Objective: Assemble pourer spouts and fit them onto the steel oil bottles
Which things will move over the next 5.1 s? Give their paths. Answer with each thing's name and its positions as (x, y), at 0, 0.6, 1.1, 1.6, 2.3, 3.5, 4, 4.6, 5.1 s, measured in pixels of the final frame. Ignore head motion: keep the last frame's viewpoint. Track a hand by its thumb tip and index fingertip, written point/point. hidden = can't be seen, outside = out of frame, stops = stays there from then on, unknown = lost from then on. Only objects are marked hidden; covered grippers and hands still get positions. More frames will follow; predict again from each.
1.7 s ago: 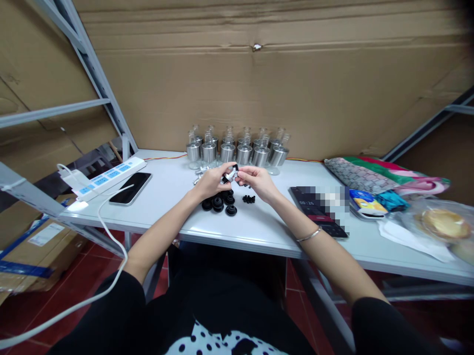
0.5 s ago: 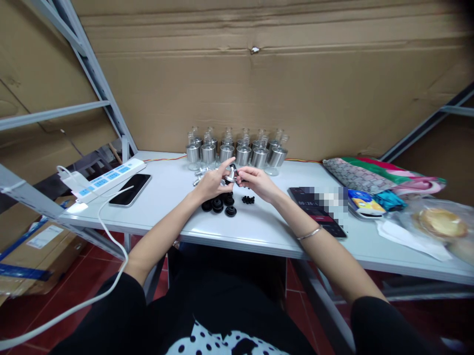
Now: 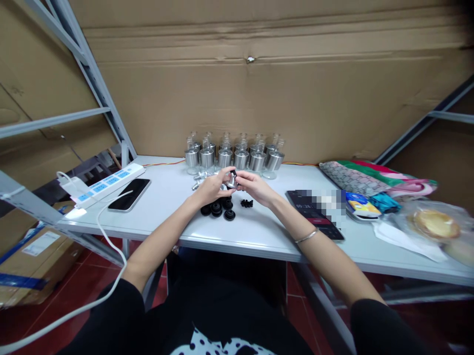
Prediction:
assembled silver and black pourer spout: (232, 178) (240, 174) (243, 173) (254, 178) (278, 151) (266, 174) (258, 176) (258, 178) (255, 181)
steel-sleeved glass oil bottle: (191, 159) (191, 152) (175, 148) (244, 213) (249, 211) (249, 211) (249, 211) (246, 212) (249, 205)
left hand: (232, 191)/(235, 169) (195, 150)/(189, 146) (181, 138)/(177, 141) (251, 194)/(249, 197) (267, 262)/(271, 249) unknown
right hand: (234, 179)/(230, 177) (239, 173)/(238, 173) (244, 167)/(239, 169) (250, 162)/(255, 176) (281, 148)/(272, 154) (268, 169)/(260, 174) (259, 171)/(251, 178) (259, 173)/(247, 177) (256, 181)/(244, 183)

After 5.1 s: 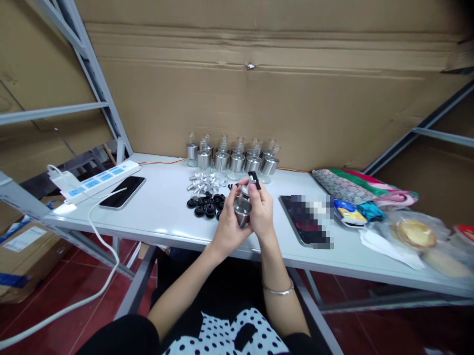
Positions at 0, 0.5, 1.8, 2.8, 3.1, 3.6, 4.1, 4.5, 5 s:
assembled silver and black pourer spout: (249, 184) (203, 131) (188, 136) stops
steel-sleeved glass oil bottle: (241, 208) (210, 167) (190, 158) stops
silver pourer spout body: hidden hidden hidden hidden (210, 184) (225, 181) stops
left hand: (256, 222)/(234, 186) (224, 169)/(193, 135) (188, 169)/(190, 151) (216, 188)/(215, 186) (213, 184)/(213, 184) (218, 184)/(223, 185) stops
right hand: (250, 184)/(238, 185) (280, 208)/(272, 193) (223, 179)/(212, 185) (229, 185)/(227, 187) (232, 182)/(230, 184) (231, 178)/(229, 179) (232, 183)/(232, 187) (249, 206)/(244, 204) (246, 198)/(244, 199)

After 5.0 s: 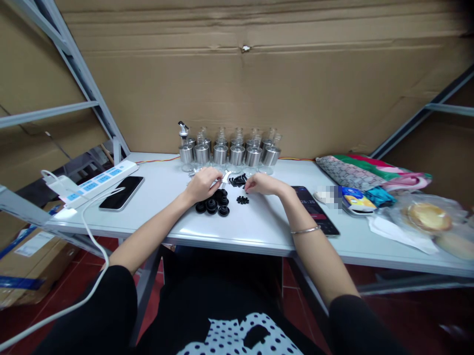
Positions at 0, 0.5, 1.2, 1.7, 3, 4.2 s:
small black spout tip cap: (245, 187) (232, 173) (232, 172) (232, 172) (236, 166) (233, 168)
right hand: (248, 191)/(246, 193) (231, 175)/(231, 173) (233, 174)/(232, 168) (231, 170)/(230, 171) (234, 163)/(231, 169) (232, 164)/(230, 173)

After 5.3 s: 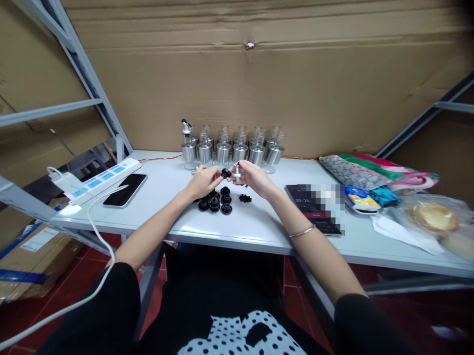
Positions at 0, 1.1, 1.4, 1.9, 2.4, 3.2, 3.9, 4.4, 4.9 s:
silver pourer spout body: (236, 173) (235, 166) (233, 166) (231, 172) (229, 174) (229, 175) (230, 175) (225, 179) (224, 183)
left hand: (222, 178)/(219, 180) (222, 175)/(223, 175) (221, 176)/(221, 174) (221, 183)/(230, 169) (220, 185)/(228, 174) (221, 185)/(226, 177) (217, 179)/(228, 170) (221, 180)/(224, 169) (220, 184)/(217, 182)
right hand: (237, 160)/(234, 168) (241, 155)/(241, 160) (239, 157)/(238, 162) (235, 161)/(233, 166) (235, 165)/(233, 168) (234, 167)/(231, 170) (234, 173)/(231, 168) (227, 181)/(227, 172) (228, 184)/(225, 175)

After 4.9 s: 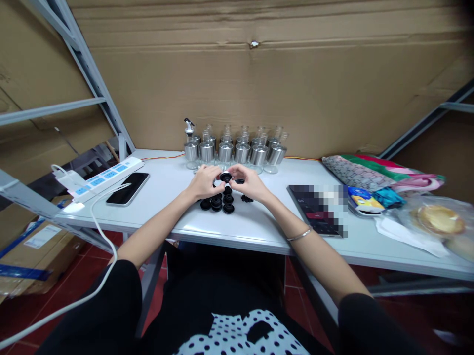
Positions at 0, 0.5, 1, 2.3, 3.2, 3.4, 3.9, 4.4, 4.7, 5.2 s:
silver pourer spout body: (226, 182) (225, 183) (226, 184) (221, 174) (219, 173) (222, 177) (224, 179) (223, 178) (225, 170) (234, 171)
round black pourer base: (226, 177) (225, 178) (226, 180) (221, 170) (219, 169) (223, 173) (224, 173) (223, 171) (228, 164) (231, 168)
black plastic pourer lever: hidden hidden hidden (247, 177) (238, 174) (231, 173) (232, 175) (238, 179) stops
left hand: (222, 183)/(220, 182) (221, 185)/(218, 184) (223, 185)/(217, 185) (222, 180)/(222, 169) (226, 174)/(221, 162) (229, 179)/(225, 166) (230, 180)/(223, 174) (228, 173)/(217, 171) (229, 161)/(219, 163) (229, 163)/(224, 166)
right hand: (230, 183)/(227, 174) (229, 185)/(228, 178) (230, 185)/(231, 182) (249, 177)/(244, 178) (239, 174)/(238, 174) (233, 172)/(233, 174) (231, 173)/(230, 179) (228, 177)/(226, 180) (223, 178)/(231, 161) (232, 180)/(232, 165)

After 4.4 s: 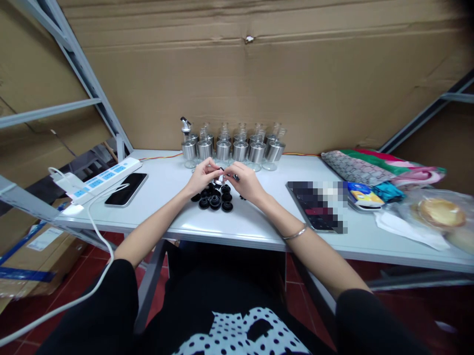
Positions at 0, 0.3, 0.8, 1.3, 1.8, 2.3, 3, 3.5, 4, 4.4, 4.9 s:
silver pourer spout body: (221, 177) (222, 168) (232, 169) (238, 173) (237, 189) (241, 174) (240, 173) stops
round black pourer base: (221, 170) (226, 162) (228, 166) (234, 177) hidden hidden hidden (231, 170) stops
black plastic pourer lever: (236, 177) (236, 175) (237, 176) (239, 174) (242, 172) (245, 170) hidden hidden (240, 176) stops
left hand: (225, 172)/(215, 170) (226, 159)/(216, 162) (226, 161)/(222, 165) (232, 174)/(230, 173) (227, 176)/(230, 176) (231, 177)/(234, 171) (235, 181)/(235, 169) (234, 177)/(231, 166) (236, 176)/(237, 165) stops
right hand: (225, 175)/(223, 178) (221, 177)/(228, 160) (230, 179)/(230, 163) (236, 173)/(234, 173) (235, 195)/(237, 196) (231, 172)/(234, 178) (231, 173)/(234, 179) (233, 168)/(235, 168) (231, 178)/(236, 156) (230, 177)/(237, 154) (231, 177)/(234, 157)

